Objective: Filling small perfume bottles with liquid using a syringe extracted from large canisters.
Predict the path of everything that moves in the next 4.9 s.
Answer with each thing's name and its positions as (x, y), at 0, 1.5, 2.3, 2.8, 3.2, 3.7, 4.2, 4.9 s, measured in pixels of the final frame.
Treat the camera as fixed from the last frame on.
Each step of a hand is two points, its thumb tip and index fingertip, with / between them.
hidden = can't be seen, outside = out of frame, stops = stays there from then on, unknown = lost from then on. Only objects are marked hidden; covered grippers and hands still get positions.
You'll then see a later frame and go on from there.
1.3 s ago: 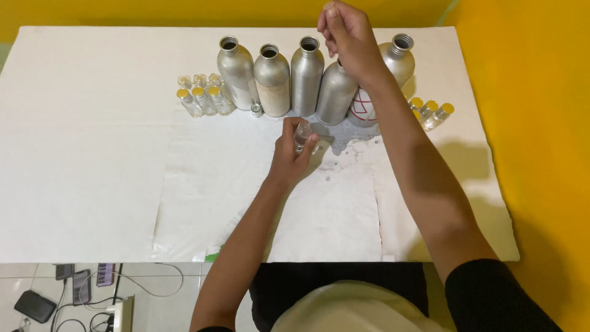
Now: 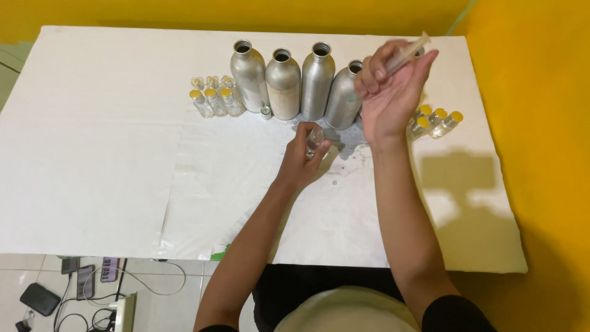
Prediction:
plastic syringe: (395, 63) (383, 117) (416, 75) (394, 30) (365, 42) (360, 49) (359, 43) (350, 43)
right hand: (436, 58)/(386, 57) (423, 101)/(399, 120) (448, 67)/(422, 79) (422, 14)/(392, 24) (374, 20)/(355, 31) (360, 24)/(346, 35) (361, 10)/(344, 21) (351, 15)/(331, 28)

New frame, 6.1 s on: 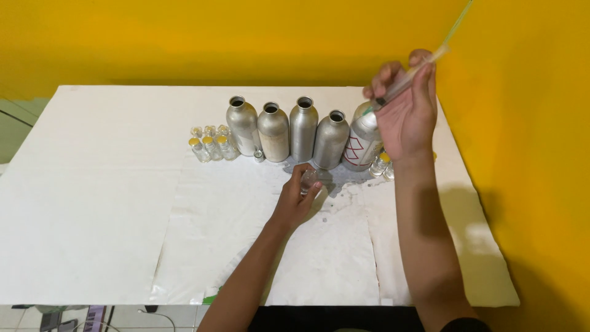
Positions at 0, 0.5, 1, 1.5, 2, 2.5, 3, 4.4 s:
plastic syringe: (402, 84) (372, 147) (367, 153) (366, 155) (366, 155) (369, 147) (392, 102) (341, 92)
right hand: (429, 65)/(413, 65) (412, 136)/(382, 155) (401, 141)/(375, 160) (398, 141)/(375, 160) (397, 140)/(377, 159) (407, 135)/(382, 151) (422, 89)/(402, 76) (340, 67)/(328, 75)

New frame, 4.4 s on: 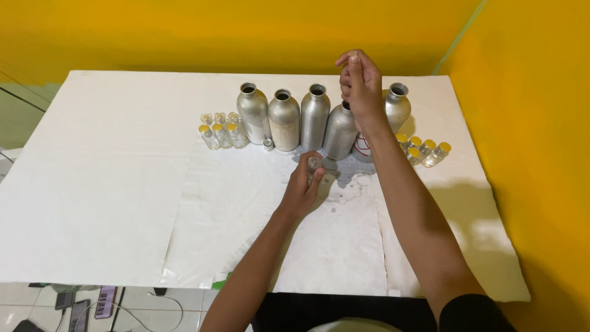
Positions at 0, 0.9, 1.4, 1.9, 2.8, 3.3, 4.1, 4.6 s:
plastic syringe: (351, 81) (370, 93) (360, 119) (359, 121) (394, 181) (369, 179) hidden hidden
left hand: (323, 169)/(322, 157) (325, 171)/(322, 158) (324, 170)/(323, 158) (324, 171)/(322, 158) (332, 178)/(326, 161) (333, 179)/(325, 158) (323, 173)/(320, 151) (278, 157)/(260, 139)
right hand: (351, 56)/(339, 64) (420, 55)/(387, 100) (391, 90)/(371, 121) (388, 96)/(371, 125) (386, 182)/(379, 168) (365, 199)/(359, 179) (337, 172)/(334, 156) (312, 182)/(323, 164)

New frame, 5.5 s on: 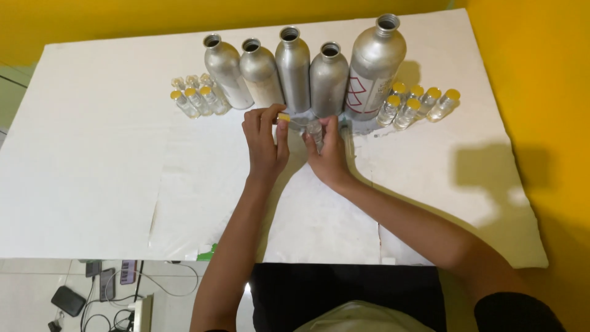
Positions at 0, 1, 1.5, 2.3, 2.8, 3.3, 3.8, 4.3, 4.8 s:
gold bottle cap: (282, 117) (290, 119) (304, 117) (304, 117) (302, 121) (304, 125) (309, 120) stops
left hand: (285, 120)/(286, 105) (294, 122)/(297, 105) (302, 127)/(317, 116) (310, 132)/(306, 117) (307, 134)/(302, 115) (311, 138)/(300, 121) (298, 127)/(306, 113) (304, 124)/(302, 111) (308, 133)/(301, 112)
right hand: (307, 135)/(318, 125) (300, 136)/(312, 128) (302, 138)/(311, 126) (306, 138)/(309, 128) (299, 135)/(302, 126) (301, 145)/(306, 130) (307, 139)/(307, 127) stops

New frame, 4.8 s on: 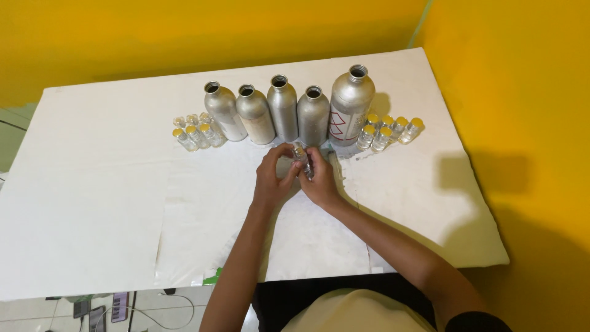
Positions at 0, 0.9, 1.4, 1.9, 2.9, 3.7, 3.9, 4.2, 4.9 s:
small glass perfume bottle: (304, 164) (304, 167) (302, 170) (304, 168) (304, 171) (302, 169) (301, 167) (299, 167) (297, 174)
gold bottle cap: (299, 152) (298, 155) (295, 156) (298, 156) (296, 158) (294, 156) (293, 156) (292, 154) (287, 156)
left hand: (301, 163)/(293, 146) (295, 158)/(293, 152) (301, 159)/(289, 156) (293, 157)/(296, 151) (301, 163)/(300, 152) (301, 160)/(291, 144) (299, 157)/(291, 145) (294, 155)/(290, 143) (284, 156)/(284, 144)
right hand: (297, 164)/(299, 155) (297, 170)/(298, 161) (296, 169)/(293, 169) (296, 170)/(292, 164) (295, 167)/(292, 161) (294, 167)/(289, 161) (293, 169)/(289, 156) (293, 169)/(291, 151) (298, 159)/(295, 177)

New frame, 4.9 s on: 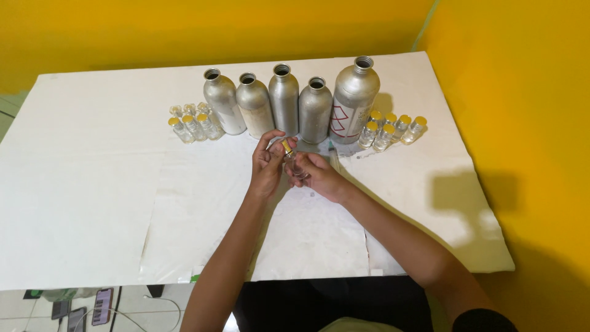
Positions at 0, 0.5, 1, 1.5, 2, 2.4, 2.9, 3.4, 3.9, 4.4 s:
small glass perfume bottle: (296, 166) (307, 160) (327, 156) (341, 164) (342, 164) (307, 165) (306, 161) (360, 147) (405, 146) (402, 142)
gold bottle cap: (286, 146) (282, 146) (288, 148) (288, 148) (287, 148) (284, 144) (297, 148) (350, 137) (411, 135) (407, 132)
spray pump head: (289, 153) (311, 142) (334, 141) (349, 152) (349, 152) (302, 147) hidden hidden hidden hidden
left hand: (283, 145)/(283, 134) (281, 139)/(282, 135) (293, 147)/(293, 144) (292, 146)/(293, 145) (289, 144)/(292, 145) (284, 142)/(282, 138) (296, 148)/(295, 145) (274, 143)/(294, 137) (299, 151)/(305, 152) (297, 149)/(306, 151)
right hand: (298, 150)/(294, 169) (312, 144)/(293, 146) (321, 140)/(313, 146) (358, 139)/(339, 159) (357, 136)/(340, 158) (305, 155)/(301, 153) (298, 158)/(301, 153) (346, 155)/(356, 138) (398, 149)/(415, 136) (398, 148)/(412, 142)

